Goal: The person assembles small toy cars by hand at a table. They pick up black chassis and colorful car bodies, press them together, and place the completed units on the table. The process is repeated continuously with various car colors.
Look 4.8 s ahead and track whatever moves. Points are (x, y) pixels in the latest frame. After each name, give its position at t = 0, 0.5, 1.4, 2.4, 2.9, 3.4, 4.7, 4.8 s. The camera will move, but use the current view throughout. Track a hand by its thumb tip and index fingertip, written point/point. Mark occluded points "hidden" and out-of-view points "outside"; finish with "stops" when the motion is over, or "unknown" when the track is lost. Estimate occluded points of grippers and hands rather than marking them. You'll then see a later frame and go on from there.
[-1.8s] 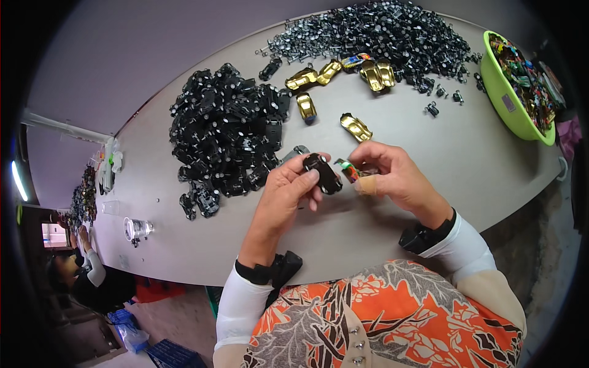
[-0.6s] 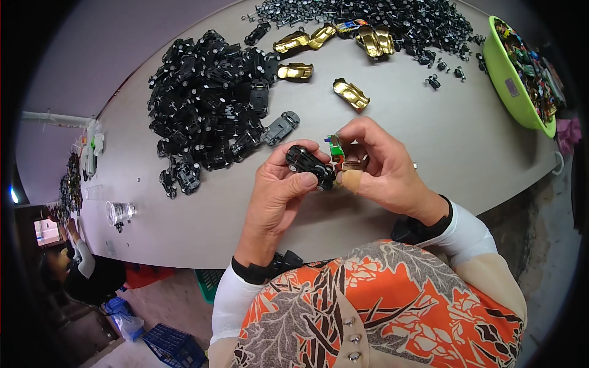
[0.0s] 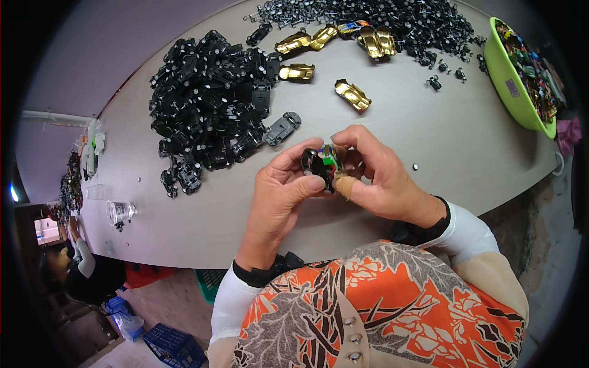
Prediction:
black toy car chassis: (316, 168) (320, 171) (317, 188) (303, 187) (308, 199) (319, 214) (310, 247) (312, 247)
green and orange car body: (329, 160) (327, 171) hidden hidden (307, 186) (327, 208) hidden hidden
small metal hand tool: (348, 172) (342, 179) (348, 178) (339, 177) (342, 184) (339, 211) (327, 229) (328, 230)
left hand: (323, 180)/(321, 146) (329, 183)/(329, 151) (326, 199)/(330, 185) (305, 188)/(300, 172) (320, 197)/(322, 182) (334, 222)/(332, 213) (295, 231)/(318, 228) (300, 235)/(318, 229)
right hand: (340, 179)/(333, 150) (335, 188)/(328, 165) (351, 178)/(349, 177) (341, 178)/(332, 168) (342, 194)/(336, 187) (339, 215)/(339, 209) (332, 231)/(324, 232) (330, 234)/(325, 232)

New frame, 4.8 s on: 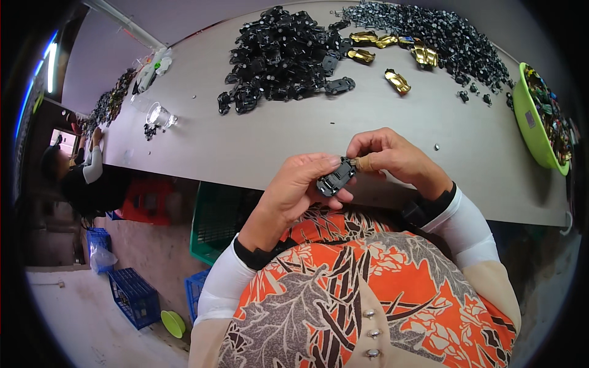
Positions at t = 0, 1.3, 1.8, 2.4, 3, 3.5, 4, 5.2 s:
black toy car chassis: (340, 86) (340, 86) (370, 87) (376, 90) (373, 91) (373, 86) stops
blue car body with gold inside: (398, 81) (380, 83) (386, 84) (392, 92) (388, 91) (386, 84) (383, 80) (387, 74)
small metal hand tool: (356, 163) hidden hidden hidden (399, 101) hidden hidden (400, 88)
left hand: (332, 156)/(346, 165) (337, 96)/(340, 88) (366, 87)/(359, 82) (370, 92)/(366, 88) (368, 94)/(364, 91) (368, 89)/(363, 85) (367, 89)/(363, 84) (371, 83)/(373, 78)
right hand: (357, 166)/(352, 166) (384, 99)/(386, 91) (386, 95)/(381, 80) (395, 100)/(384, 79) (394, 107)/(386, 83) (397, 88)/(388, 81) (391, 89)/(384, 84) (391, 93)/(391, 75)

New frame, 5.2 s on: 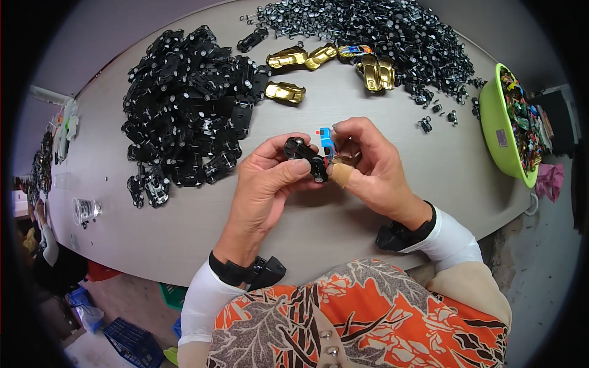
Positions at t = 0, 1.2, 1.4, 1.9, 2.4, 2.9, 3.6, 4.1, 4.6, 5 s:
black toy car chassis: (306, 159) (307, 186) (293, 188) (300, 204) (287, 183) (298, 214) (257, 257) hidden hidden hidden
blue car body with gold inside: (328, 147) (316, 183) (310, 187) hidden hidden hidden (261, 249) hidden hidden hidden
blue car body with gold inside: hidden hidden hidden hidden hidden (372, 75) (372, 75) (358, 66) (327, 135) (320, 145)
small metal hand tool: (346, 157) (342, 187) (327, 181) (323, 203) (315, 201) (324, 205) hidden hidden hidden hidden
left hand: (304, 162)/(305, 137) (310, 194)/(318, 161) (307, 199)/(306, 177) (318, 219)/(313, 201) (287, 182)/(283, 165) (304, 212)/(309, 204) (262, 262)/(267, 254) (182, 304)/(177, 291) (237, 143)/(227, 126) (278, 164)/(278, 135)
right hand: (333, 167)/(333, 136) (322, 194)/(328, 180) (329, 189)/(332, 185) (321, 207)/(318, 204) (315, 205)/(313, 200) (324, 204)/(323, 199) (299, 227)/(290, 218) (361, 80)/(362, 61) (339, 144)/(340, 117) (330, 159)/(330, 138)

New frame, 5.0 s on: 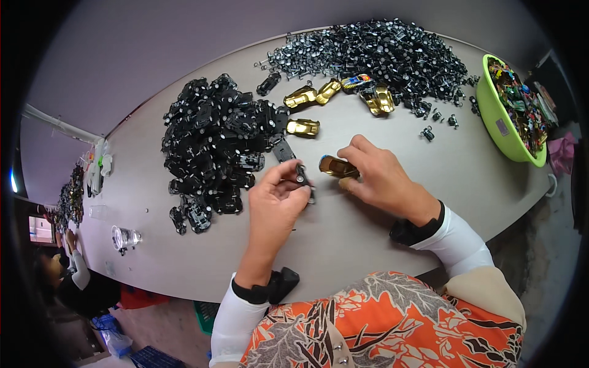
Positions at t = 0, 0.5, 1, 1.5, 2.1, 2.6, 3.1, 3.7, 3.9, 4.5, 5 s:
black toy car chassis: (301, 176) (316, 189) (306, 193) (321, 195) (318, 194) (323, 202) (324, 201) (317, 205) (322, 213) (327, 216) (317, 200)
blue car body with gold inside: (338, 167) (319, 187) (340, 188) (337, 189) (344, 187) (329, 195) (328, 196) (328, 197) (333, 204) (323, 212) (337, 209)
small metal hand tool: hidden hidden hidden hidden (362, 190) (354, 199) (354, 198) (354, 197) (348, 209) (348, 203) (349, 198)
left hand: (305, 187)/(302, 163) (319, 191)/(313, 167) (306, 188)/(306, 172) (320, 198)/(323, 175) (317, 200)/(320, 177) (328, 210)/(329, 181) (333, 215)/(330, 182) (335, 220)/(327, 197) (338, 227)/(332, 209) (343, 226)/(338, 216) (315, 199)/(312, 183)
right hand: (348, 179)/(346, 161) (332, 208)/(330, 191) (345, 193)/(342, 180) (343, 197)/(341, 185) (348, 194)/(350, 178) (343, 206)/(341, 192) (342, 212)/(330, 193) (353, 202)/(348, 200) (345, 214)/(341, 208) (346, 213)/(341, 208) (349, 199)/(345, 193)

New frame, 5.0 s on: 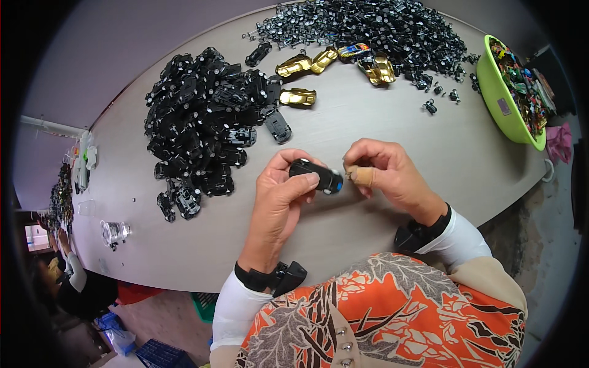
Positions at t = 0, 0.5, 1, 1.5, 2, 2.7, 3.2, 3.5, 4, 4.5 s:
black toy car chassis: (316, 176) (330, 191) (332, 202) (325, 209) (239, 306) hidden hidden hidden hidden hidden
blue car body with gold inside: (339, 185) (337, 182) (343, 193) (287, 257) (244, 300) hidden hidden hidden hidden hidden
black toy car chassis: (301, 167) (301, 167) (301, 167) (301, 167) (301, 167) (311, 178) (307, 168) (317, 169) (302, 165) (321, 175)
white and black car body with gold inside: (371, 72) (371, 72) (371, 72) (371, 72) (371, 72) (371, 72) (369, 113) (351, 136) (316, 176) (326, 168)
small metal hand tool: (351, 173) (358, 186) (358, 197) hidden hidden hidden hidden hidden (346, 177) (348, 169)
left hand: (314, 175)/(309, 158) (340, 199)/(341, 184) (347, 211)/(344, 202) (335, 216)/(336, 207) (246, 313)/(248, 301) (299, 178)/(309, 163) (311, 168)/(308, 150) (313, 167)/(315, 154) (314, 168)/(310, 152) (316, 173)/(319, 148)
right hand: (352, 174)/(346, 168) (363, 186)/(359, 177) (363, 201)/(361, 198) (348, 203)/(346, 200) (373, 137)/(364, 134) (390, 77)/(387, 71) (377, 111)/(377, 99) (368, 134)/(367, 130) (328, 188)/(329, 173) (336, 176)/(332, 160)

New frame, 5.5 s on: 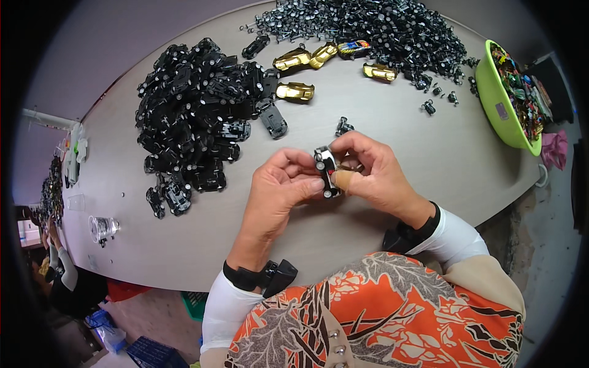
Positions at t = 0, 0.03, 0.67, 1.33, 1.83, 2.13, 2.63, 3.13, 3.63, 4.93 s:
black toy car chassis: (324, 172) (324, 171) (308, 166) (317, 171) (320, 173) (324, 177) (328, 177) (323, 197) (324, 194) (317, 214)
white and black car body with gold inside: (330, 169) (331, 168) (341, 161) (330, 166) (331, 168) (328, 174) (333, 171) (331, 188) (322, 187) (318, 211)
small metal hand tool: (351, 168) (352, 167) (360, 166) (354, 177) (356, 176) (354, 177) (355, 176) (349, 191) hidden hidden
left hand: (321, 182)/(317, 162) (323, 181)/(318, 160) (304, 169)/(300, 138) (318, 180)/(314, 148) (323, 188)/(318, 151) (326, 191)/(322, 152) (330, 188)/(330, 153) (338, 213)/(336, 193) (333, 204)/(335, 188) (326, 219)/(327, 217)
right hand: (335, 176)/(331, 157) (335, 175)/(332, 157) (344, 173)/(346, 143) (339, 182)/(335, 158) (339, 183)/(331, 155) (339, 188)/(330, 168) (340, 181)/(337, 165) (351, 194)/(351, 194) (343, 186)/(342, 183) (336, 211)/(330, 204)

